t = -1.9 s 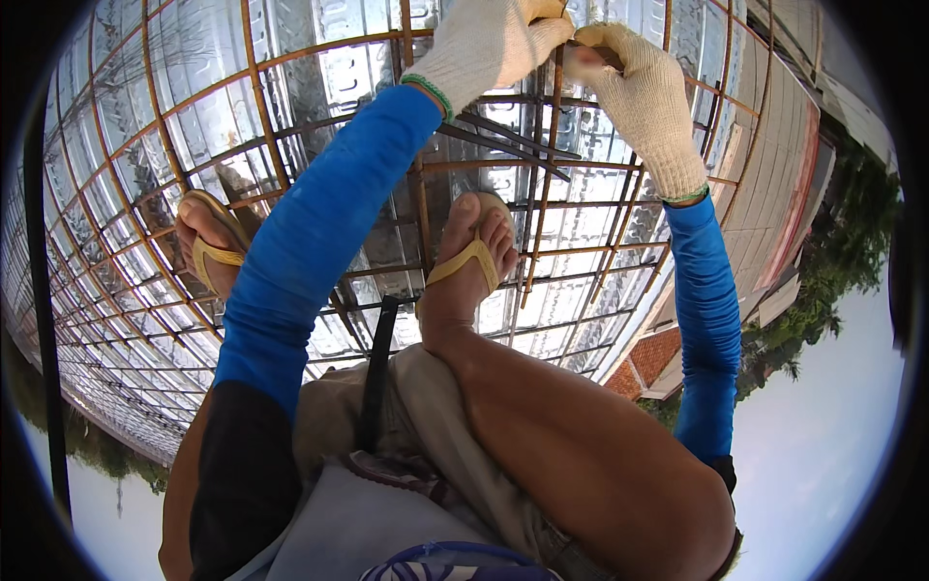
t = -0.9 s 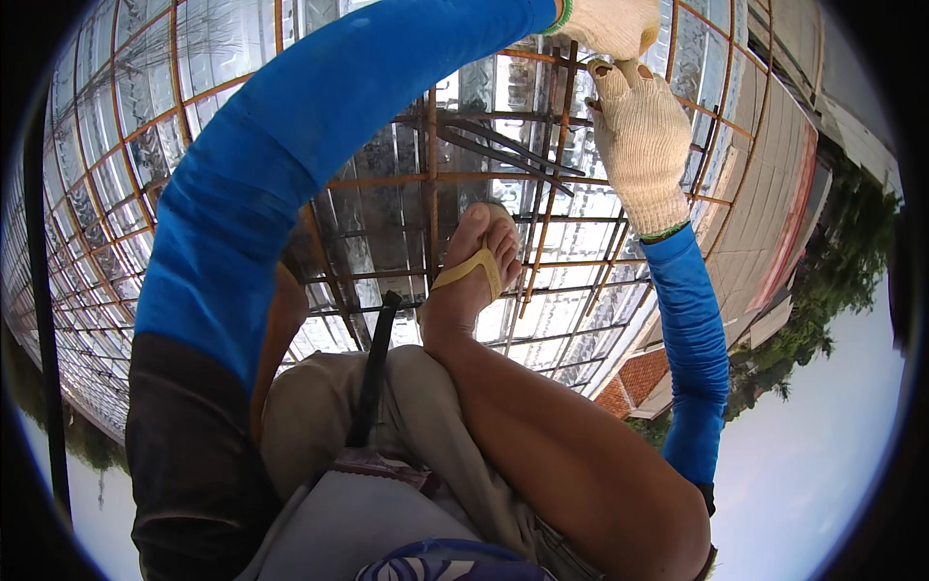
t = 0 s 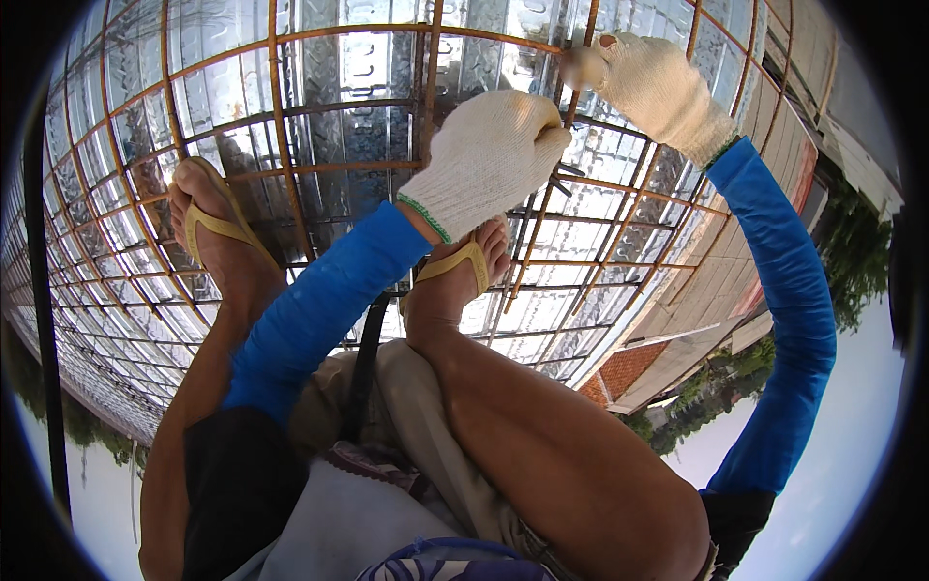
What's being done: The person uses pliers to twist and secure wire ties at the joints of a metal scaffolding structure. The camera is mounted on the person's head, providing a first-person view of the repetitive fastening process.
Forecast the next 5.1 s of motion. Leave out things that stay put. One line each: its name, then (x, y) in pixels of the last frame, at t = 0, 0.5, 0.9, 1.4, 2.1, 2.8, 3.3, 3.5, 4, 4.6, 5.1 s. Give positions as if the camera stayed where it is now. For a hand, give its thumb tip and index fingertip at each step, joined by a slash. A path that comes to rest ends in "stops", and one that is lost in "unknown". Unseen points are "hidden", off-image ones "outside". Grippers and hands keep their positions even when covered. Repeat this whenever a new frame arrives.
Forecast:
long-handled steel pliers: (563, 171) (552, 179) (521, 155) (633, 150) (655, 115) (680, 94) (689, 75) (686, 70) (666, 67) (667, 97) (644, 115)
thin tie wire strands: hidden hidden hidden hidden hidden hidden hidden hidden hidden (648, 141) (668, 208)
left hand: (562, 148)/(556, 126) (511, 178)/(524, 167) (584, 249)/(601, 234) (589, 198)/(576, 146) (652, 120)/(659, 136) (645, 64)/(667, 89) (664, 42)/(689, 73) (660, 51)/(684, 87) (662, 86)/(659, 95) (695, 180)/(706, 209) (690, 248)/(692, 262)
right hand: (597, 69)/(586, 52) (592, 85)/(610, 64) (618, 259)/(604, 205) (692, 273)/(689, 228) (728, 175)/(724, 139) (745, 159)/(732, 91) (765, 86)/(744, 31) (777, 81)/(739, 32) (775, 87)/(734, 38) (719, 155)/(728, 144) (683, 193)/(683, 204)

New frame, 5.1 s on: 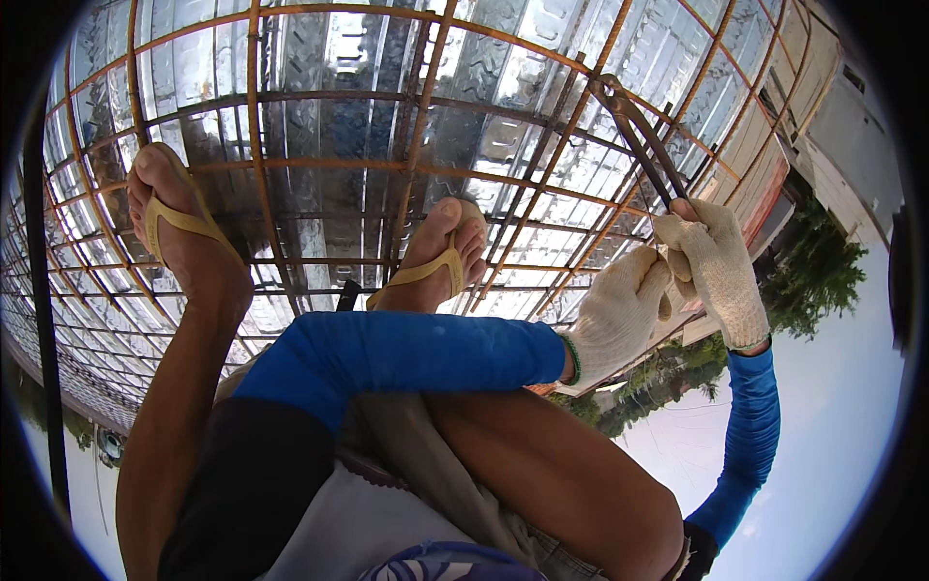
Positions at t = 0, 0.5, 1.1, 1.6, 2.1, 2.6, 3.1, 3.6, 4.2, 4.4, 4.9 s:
long-handled steel pliers: (642, 141) (652, 155) (638, 117) (672, 167) (671, 166) (629, 110) (673, 163) (654, 179) (656, 183) (664, 184) (664, 184)
thin tie wire strands: (649, 232) (636, 336) (681, 378) (718, 415) (715, 415) (712, 414) (819, 378) (678, 382) hidden hidden hidden
left hand: (666, 275)/(665, 286) (650, 139)/(652, 143) (671, 107)/(673, 137) (671, 97)/(672, 121) (661, 92)/(669, 125) (660, 92)/(662, 124) (664, 95)/(668, 127) (676, 120)/(659, 148) (657, 115)/(656, 140) (665, 114)/(660, 138) (665, 112)/(659, 141)
right hand: (667, 223)/(665, 232) (664, 214)/(666, 237) (680, 237)/(699, 208) (686, 226)/(681, 224) (688, 223)/(687, 198) (673, 217)/(689, 198) (699, 220)/(683, 207) (665, 242)/(654, 231) (671, 243)/(672, 230) (680, 239)/(681, 216) (677, 242)/(684, 213)

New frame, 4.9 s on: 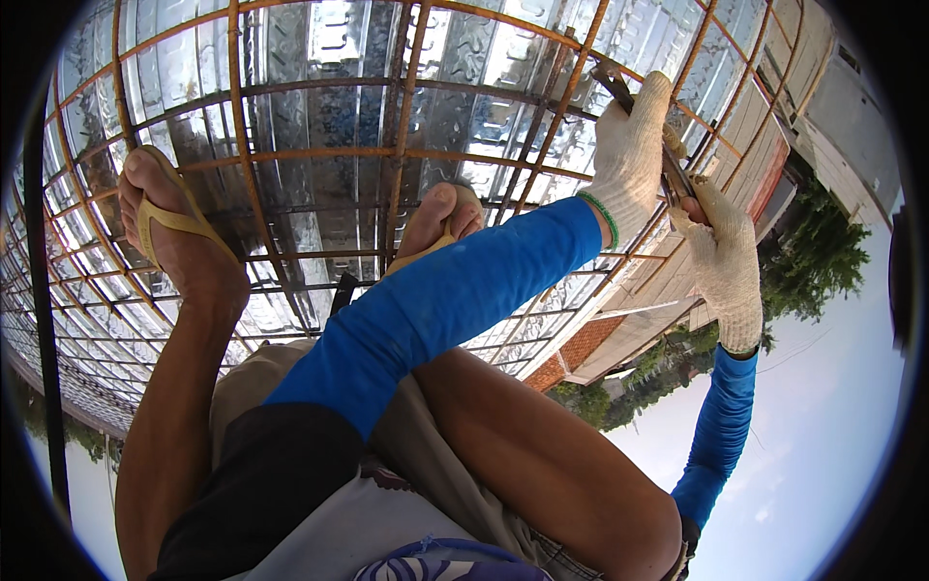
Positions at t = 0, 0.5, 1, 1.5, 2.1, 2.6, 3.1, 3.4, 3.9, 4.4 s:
long-handled steel pliers: (665, 157) (657, 157) (666, 164) (619, 94) (611, 88) (615, 86) (613, 85) (649, 151) (612, 89) (609, 88)
left hand: (660, 82)/(657, 113) (644, 73)/(651, 116) (644, 75)/(656, 112) (636, 62)/(650, 105) (636, 63)/(654, 101) (640, 65)/(650, 99) (638, 60)/(648, 93) (645, 68)/(651, 103) (639, 68)/(641, 98) (637, 74)/(641, 108)
right hand: (682, 217)/(688, 188) (675, 212)/(672, 186) (652, 206)/(664, 177) (649, 207)/(656, 182) (649, 203)/(647, 197) (646, 200)/(662, 166) (651, 199)/(669, 175) (636, 212)/(643, 211) (637, 209)/(641, 196) (640, 203)/(646, 184)

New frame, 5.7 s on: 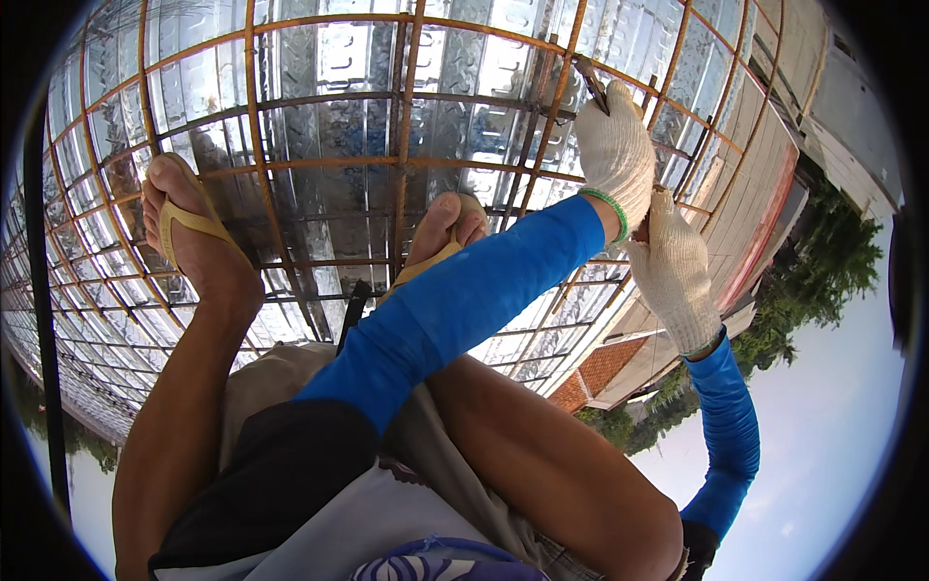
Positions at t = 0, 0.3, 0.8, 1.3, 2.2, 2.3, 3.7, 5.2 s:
long-handled steel pliers: (598, 96) (637, 149) (607, 104) (601, 96) (641, 159) (640, 157) (595, 93) (567, 208)
left hand: (623, 85)/(638, 120) (632, 85)/(639, 118) (644, 89)/(637, 120) (628, 85)/(637, 115) (638, 91)/(642, 124) (636, 90)/(644, 123) (627, 80)/(628, 106) (546, 153)/(570, 168)
right hand: (630, 217)/(643, 192) (647, 212)/(638, 210) (622, 212)/(622, 215) (631, 204)/(639, 178) (643, 205)/(636, 223) (650, 203)/(638, 226) (624, 198)/(627, 186) (630, 319)/(620, 308)

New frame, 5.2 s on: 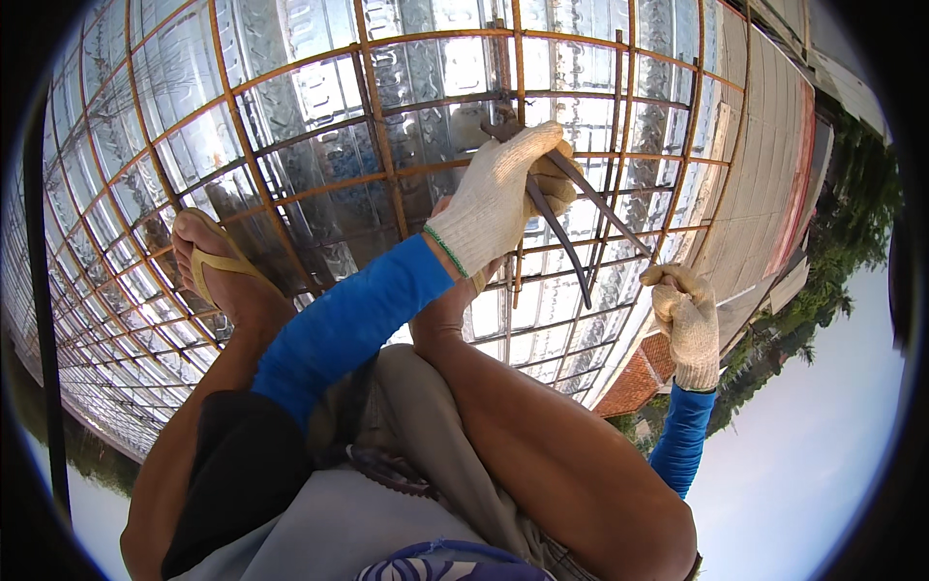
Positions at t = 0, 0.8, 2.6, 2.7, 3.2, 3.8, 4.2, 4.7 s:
long-handled steel pliers: (559, 186) (521, 168) (551, 172) (565, 167) (549, 136) (587, 155) (587, 114) (587, 114)
thin tie wire strands: hidden (462, 102) (444, 71) (441, 67) (468, 10) outside hidden hidden
left hand: (522, 136)/(554, 145) (486, 119)/(511, 116) (455, 91)/(470, 84) (456, 90)/(472, 83) (493, 34)/(523, 28) outside unknown
right hand: (656, 289)/(645, 279) (496, 256)/(501, 232) (539, 215)/(550, 207) (545, 216)/(553, 209) (528, 193)/(547, 187) (616, 183)/(592, 143) (699, 194)/(735, 136) (725, 334)/(758, 286)

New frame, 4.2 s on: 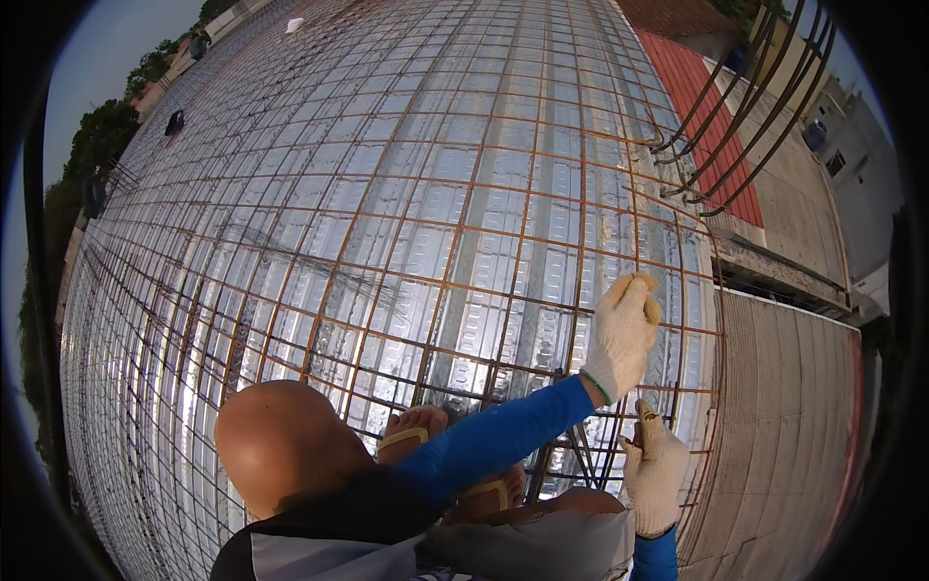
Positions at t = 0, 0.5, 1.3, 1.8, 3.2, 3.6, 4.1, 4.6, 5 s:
thin tie wire strands: (633, 273) (664, 273) (717, 468) (641, 558) (640, 546) (677, 525) (671, 515) (699, 483) (686, 455)
left hand: (642, 283)/(656, 284) (671, 286)/(682, 288) (673, 390)/(679, 394) (654, 420)/(656, 423) (655, 372)/(661, 372) (560, 403)/(560, 403) (526, 431)/(525, 433) (619, 364)/(617, 359) (658, 404)/(666, 397)
right hand: (631, 441)/(643, 406) (640, 500)/(662, 473) (746, 534)/(764, 522) outside/(658, 578) (628, 550)/(630, 544) (662, 529)/(664, 523) (663, 518)/(667, 514) (703, 499)/(706, 490) (697, 471)/(698, 462)

